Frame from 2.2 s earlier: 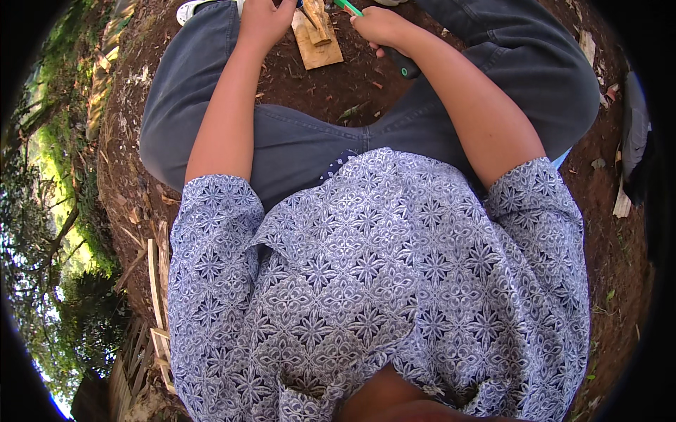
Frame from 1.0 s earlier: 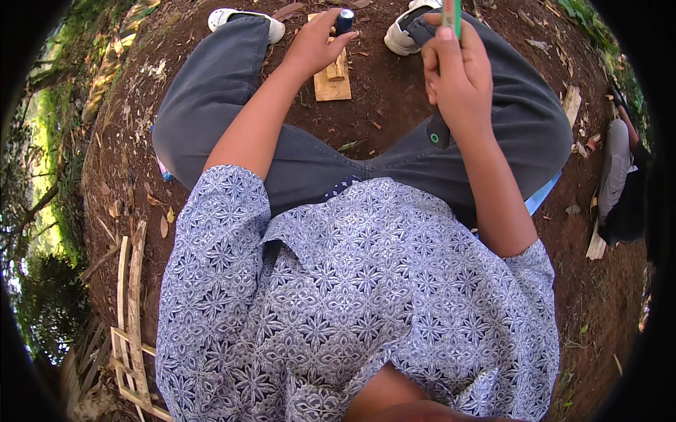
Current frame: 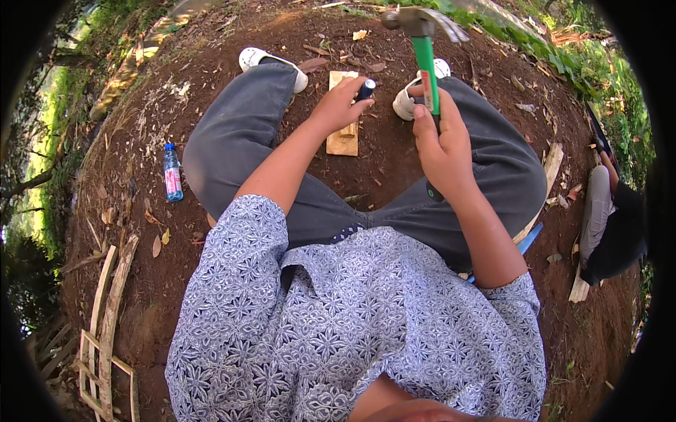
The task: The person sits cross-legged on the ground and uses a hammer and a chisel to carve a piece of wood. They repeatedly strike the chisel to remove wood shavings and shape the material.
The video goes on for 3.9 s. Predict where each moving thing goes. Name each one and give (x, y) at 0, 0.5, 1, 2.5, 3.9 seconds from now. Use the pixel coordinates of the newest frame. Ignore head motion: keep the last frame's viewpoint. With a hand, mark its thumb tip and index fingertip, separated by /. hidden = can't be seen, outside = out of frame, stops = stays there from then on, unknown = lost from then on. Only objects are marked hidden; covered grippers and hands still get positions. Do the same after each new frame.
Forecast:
green-handled claw hammer: (430, 93) (394, 67) (383, 76) (384, 78) (361, 156)
blue-handled chisel: (361, 97) (366, 96) (361, 102) (361, 98) (346, 78)
left hand: (371, 102)/(366, 80) (372, 105)/(370, 86) (599, 294)/(591, 314) (365, 104)/(361, 83) (353, 77)/(348, 66)
right hand: (412, 114)/(408, 100) (371, 82)/(388, 79) (362, 85)/(374, 84) (361, 87)/(371, 88) (360, 164)/(374, 177)

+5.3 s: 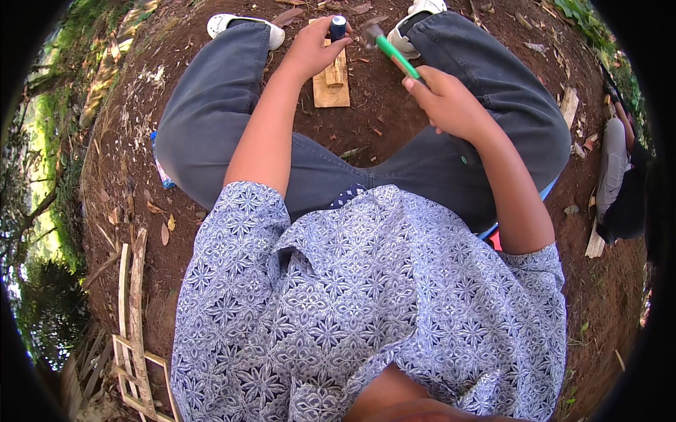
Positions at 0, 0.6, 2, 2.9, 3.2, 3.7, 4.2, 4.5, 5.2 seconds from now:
green-handled claw hammer: (413, 74) (420, 10) (350, 100) (347, 96) (348, 96) outside (389, 42) (388, 42) (358, 99)
blue-handled chisel: (337, 37) (338, 34) (324, 6) (324, 37) (323, 36) (328, 30) (335, 28) (336, 27) (322, 16)
left hand: (351, 41)/(346, 30) (353, 40)/(345, 30) (329, 5)/outside (332, 36)/(325, 22) (332, 33)/(324, 21) (341, 32)/(332, 19) (349, 34)/(342, 21) (349, 33)/(345, 21) (332, 18)/(323, 8)
right hand: (407, 82)/(415, 92) (402, 33)/(391, 32) (352, 109)/(359, 111) (349, 106)/(357, 112) (354, 109)/(358, 116) (455, 4)/(429, 15) (394, 39)/(395, 54) (386, 42)/(393, 54) (360, 107)/(372, 111)

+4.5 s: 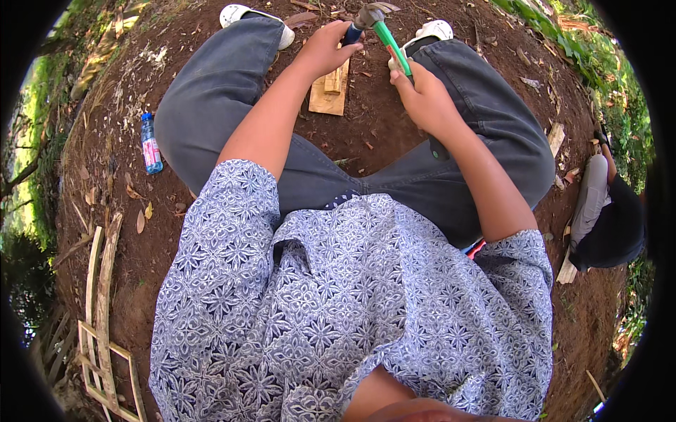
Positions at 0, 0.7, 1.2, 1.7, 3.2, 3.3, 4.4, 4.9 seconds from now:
green-handled claw hammer: (401, 63) (372, 106) (376, 101) (387, 107) (410, 92) (451, 53) (370, 95) (368, 94)
blue-handled chisel: (349, 39) (336, 26) (328, 23) (327, 39) (332, 40) (334, 37) (328, 19) (308, 21)
left hand: (361, 47)/(358, 35) (346, 30)/(339, 19) (336, 11)/(326, 2) (334, 38)/(332, 27) (345, 41)/(339, 29) (346, 41)/(340, 29) (341, 19)/(331, 8) (311, 12)/(306, 12)
right hand: (401, 63)/(403, 75) (358, 120)/(368, 125) (355, 120)/(361, 123) (351, 115)/(359, 121) (377, 96)/(382, 113) (419, 67)/(411, 84) (365, 111)/(373, 115) (354, 114)/(360, 123)

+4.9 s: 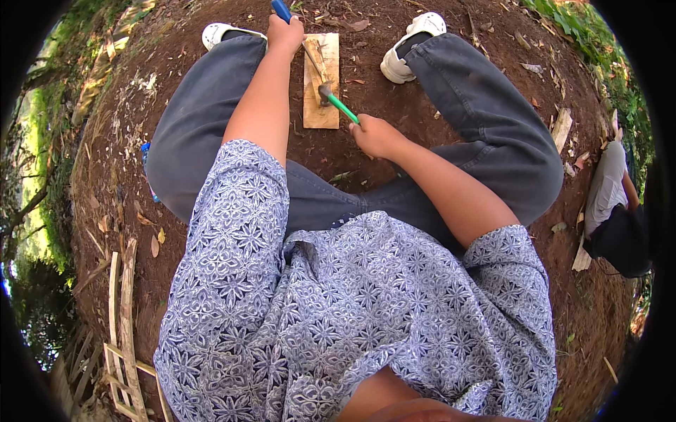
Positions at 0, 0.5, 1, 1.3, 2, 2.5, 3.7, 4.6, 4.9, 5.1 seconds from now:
green-handled claw hammer: (353, 118) (373, 102) (388, 122) stops
blue-handled chisel: (294, 30) (267, 60) (341, 80) (357, 89) (357, 110) (336, 103) (336, 96) (353, 72) (379, 101) (371, 104)
small wood stick: (318, 72) (318, 72) (318, 72) (320, 74) (304, 70) (296, 70) (292, 68) (304, 80) (309, 94) (308, 101)
left hand: (295, 20)/(290, 20) (256, 40)/(255, 43) (354, 66)/(347, 65) (327, 38)/(322, 44) (301, 68)/(281, 52) (291, 56)/(264, 57) (281, 50)/(262, 51) (287, 62)/(279, 64) (290, 82)/(278, 91) (288, 95)/(277, 101)
right hand: (351, 125)/(358, 132) (363, 102)/(373, 112) (354, 86)/(363, 87) (346, 94)/(352, 89) (348, 95)/(342, 100) (341, 114)/(336, 102) (345, 108)/(337, 96) (362, 86)/(358, 66) (387, 108)/(378, 92) (382, 109)/(377, 94)

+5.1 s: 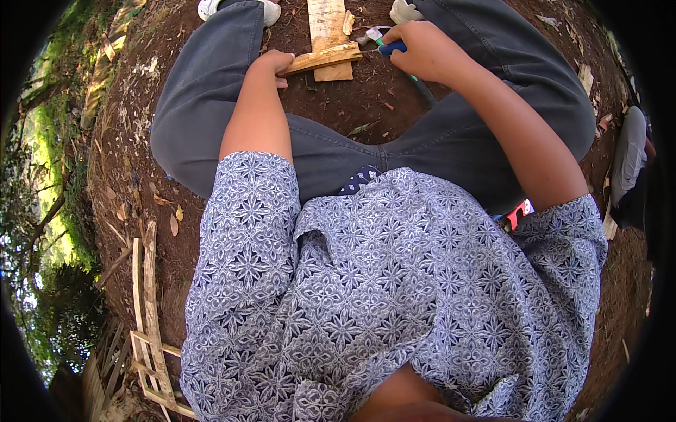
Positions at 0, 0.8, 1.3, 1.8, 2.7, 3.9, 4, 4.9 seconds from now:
green-handled claw hammer: (412, 76) (412, 76) (412, 76) (412, 76) (412, 76) (446, 7) (427, 52) (446, 17)
blue-handled chisel: (384, 49) (369, 33) (364, 30) (346, 24) (338, 29) (330, 25) (339, 26) (332, 25)
small wood stick: (317, 59) (327, 51) (322, 50) (317, 49) hidden (346, 47) stops
left hand: (296, 55)/(285, 63) (328, 67)/(315, 50) unknown
right hand: (397, 53)/(389, 39) (389, 34)/(379, 30) (381, 31)/(373, 28) (362, 27)/(359, 23) (334, 31)/(336, 16) (412, 20)/outside (412, 45)/(398, 10) (412, 44)/outside

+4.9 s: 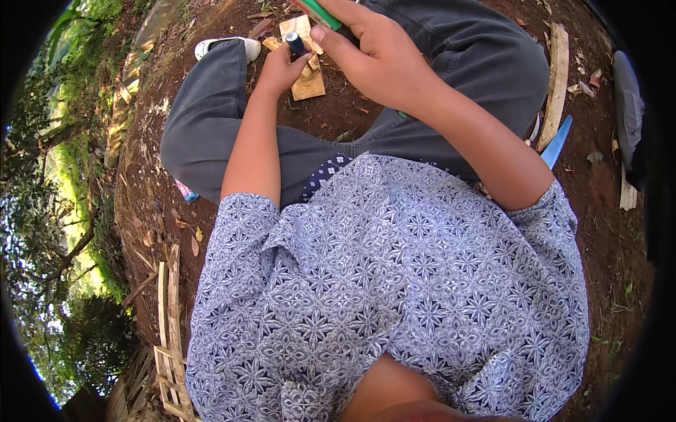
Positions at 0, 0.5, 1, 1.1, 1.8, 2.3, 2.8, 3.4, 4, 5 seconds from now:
green-handled claw hammer: (325, 16) (340, 46) (336, 47) (326, 45) (313, 17) (312, 25) (338, 42) (327, 27) (316, 25) (336, 40)
right hand: (320, 46)/(301, 12) (336, 49)/(326, 27) (325, 42)/(315, 16) (322, 49)/(313, 25) (296, 40)/(290, 28) (305, 36)/(310, 35) (327, 50)/(333, 47) (321, 36)/(329, 31) (316, 36)/(328, 33) (320, 39)/(334, 40)

